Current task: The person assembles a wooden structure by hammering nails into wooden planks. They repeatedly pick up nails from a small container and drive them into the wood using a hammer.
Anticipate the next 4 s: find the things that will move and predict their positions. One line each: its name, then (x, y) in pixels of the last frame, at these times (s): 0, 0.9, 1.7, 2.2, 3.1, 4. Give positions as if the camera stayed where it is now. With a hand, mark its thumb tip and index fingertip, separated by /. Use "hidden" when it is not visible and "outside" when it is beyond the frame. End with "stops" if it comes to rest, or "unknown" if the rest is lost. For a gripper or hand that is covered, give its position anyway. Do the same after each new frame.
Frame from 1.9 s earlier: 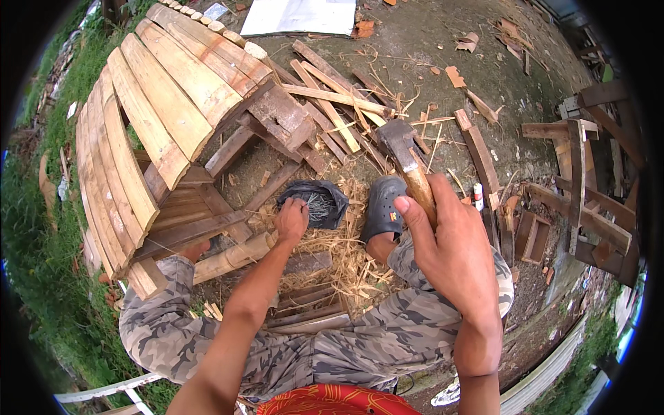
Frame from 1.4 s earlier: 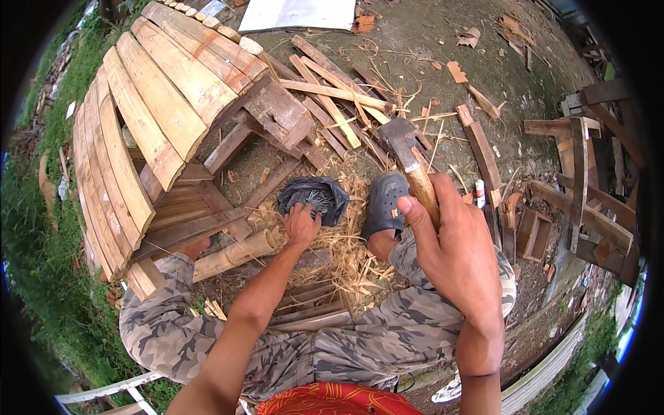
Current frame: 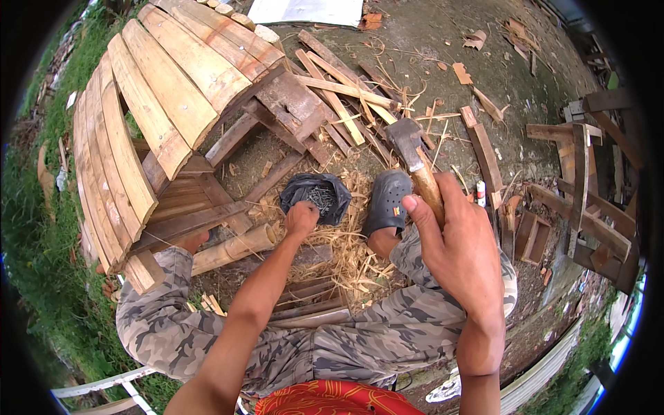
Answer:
claw hammer with wooden handle: (425, 182) (418, 181) (395, 158) (353, 129) (250, 146) (230, 142)
small metal nail: hidden hidden (322, 216) (145, 123) (140, 48) (128, 58)
left hand: (316, 210)/(313, 208) (317, 208)/(318, 204) (323, 220)/(322, 214) (140, 135)/(139, 127) (136, 53)/(137, 51) (126, 60)/(126, 61)
right hand: (408, 201)/(430, 199) (400, 204)/(422, 198) (379, 174)/(405, 171) (319, 133)/(351, 134) (221, 161)/(253, 143) (215, 155)/(235, 132)

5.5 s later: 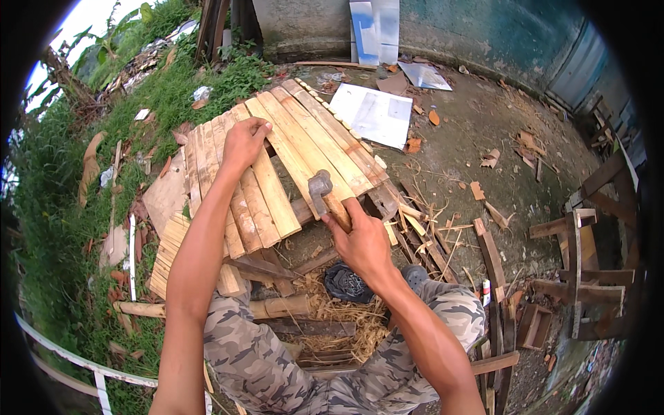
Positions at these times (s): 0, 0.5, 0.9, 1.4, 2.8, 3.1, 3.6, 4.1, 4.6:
claw hammer with wooden handle: (340, 216) (341, 216) (342, 215) (357, 217) (302, 126) (302, 115) (302, 109) (305, 119) (362, 185)
left hand: (271, 125)/(265, 126) (272, 125)/(265, 125) (272, 126)/(266, 126) (275, 129)/(270, 126) (279, 127)/(277, 125) (279, 127)/(278, 126) (281, 129)/(279, 126) (280, 128)/(278, 125) (267, 123)/(261, 120)
right hand: (327, 218)/(342, 213) (329, 218)/(344, 214) (329, 217)/(345, 214) (335, 217)/(349, 215) (283, 128)/(299, 129) (286, 120)/(302, 117) (283, 111)/(299, 106) (288, 124)/(305, 125) (349, 186)/(362, 175)

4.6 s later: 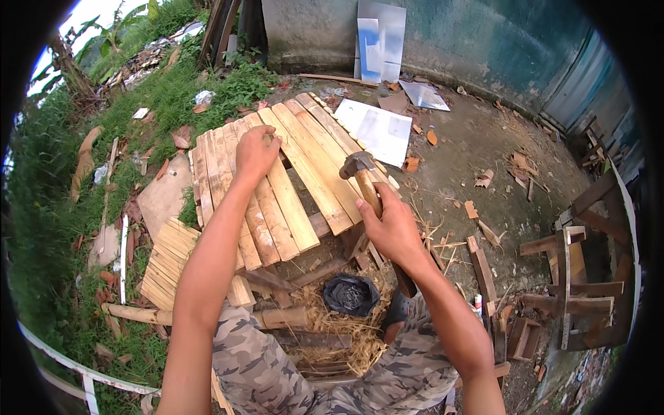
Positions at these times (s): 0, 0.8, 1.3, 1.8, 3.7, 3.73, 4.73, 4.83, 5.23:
claw hammer with wooden handle: (373, 203) (363, 216) (353, 180) (316, 133) (326, 119) (325, 122) (336, 132) (339, 113) (332, 110)
left hand: (279, 136)/(272, 132) (267, 145)/(265, 134) (275, 144)/(272, 130) (278, 144)/(276, 132) (275, 148)/(275, 135) (275, 149)/(275, 136) (279, 143)/(276, 131) stops
right hand: (362, 203)/(373, 194) (355, 216)/(363, 202) (340, 180)/(354, 169) (301, 126)/(315, 126) (304, 126)/(324, 137) (305, 134)/(325, 145) (349, 175)/(359, 159) (344, 171)/(357, 155) (341, 164)/(354, 143)

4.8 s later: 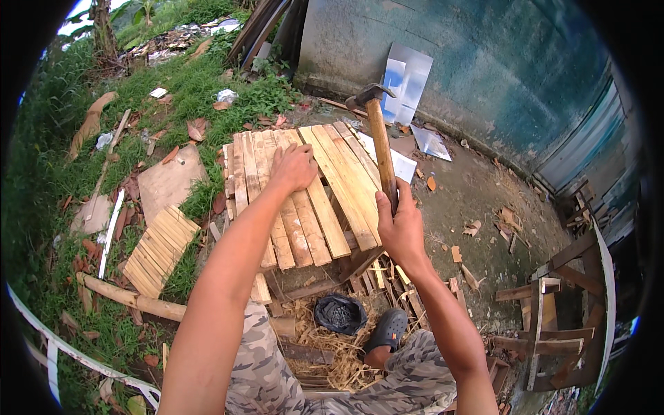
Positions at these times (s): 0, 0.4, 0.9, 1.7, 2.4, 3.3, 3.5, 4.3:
claw hammer with wooden handle: (383, 150) (378, 147) (363, 178) (365, 167) (440, 221) (427, 222) (427, 224) (425, 229)
left hand: (312, 161)/(309, 150) (310, 161)/(309, 150) (311, 161)/(308, 151) (307, 161)/(307, 149) (312, 168)/(312, 157) (321, 261)/(302, 194) (327, 259)/(307, 194) (330, 246)/(310, 191)
right hand: (377, 200)/(387, 189) (377, 194)/(388, 179) (370, 205)/(380, 195) (371, 208)/(378, 202) (435, 249)/(437, 246) (424, 250)/(421, 248) (424, 251)/(421, 250) (424, 256)/(423, 253)

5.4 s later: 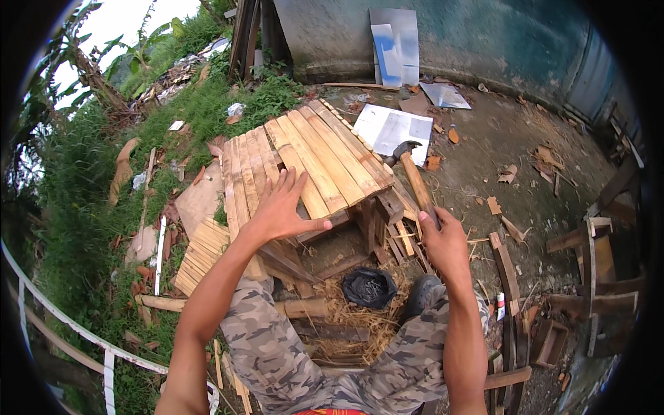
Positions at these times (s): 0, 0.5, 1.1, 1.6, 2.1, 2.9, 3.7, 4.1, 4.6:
claw hammer with wooden handle: (418, 185) (417, 189) (423, 188) (428, 195) (427, 196) (429, 207) (421, 282) (421, 273) (412, 275)
left hand: (328, 224)/(299, 172) (329, 225)/(310, 175) (341, 222)/(317, 175) (359, 209)/(341, 168) (308, 161)/(282, 148) (362, 256)/(361, 241) (362, 303)/(360, 301) (366, 295)/(364, 296) (366, 296)/(361, 297)
right hand: (422, 213)/(426, 212) (420, 216)/(425, 214) (427, 216)/(432, 216) (433, 224)/(435, 223) (432, 224)/(435, 224) (433, 232)/(443, 230) (436, 299)/(443, 291) (434, 295)/(441, 286) (430, 293)/(436, 292)

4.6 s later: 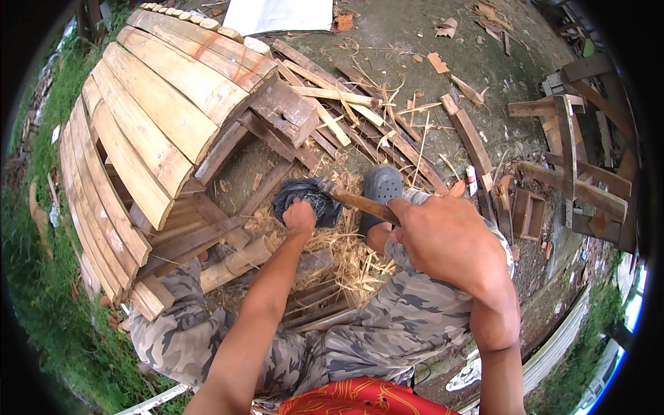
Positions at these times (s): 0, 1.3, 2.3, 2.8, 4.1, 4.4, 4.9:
claw hammer with wooden handle: (366, 205) (340, 197) (339, 212) (331, 209) (342, 182) (330, 143) (253, 150)
small metal nail: hidden (156, 177) (162, 158) (165, 154) stops
left hand: (309, 207)/(305, 211) (156, 201)/(158, 186) (158, 169)/(159, 162) (160, 164)/(163, 157) (161, 163)/(166, 155) (163, 167)/(166, 158) (166, 168)/(167, 159)
right hand: (404, 232)/(412, 224) (367, 220)/(376, 202) (395, 238)/(399, 192) (374, 227)/(383, 199) (373, 208)/(405, 177) (369, 196)/(392, 182) (315, 236)/(325, 232)

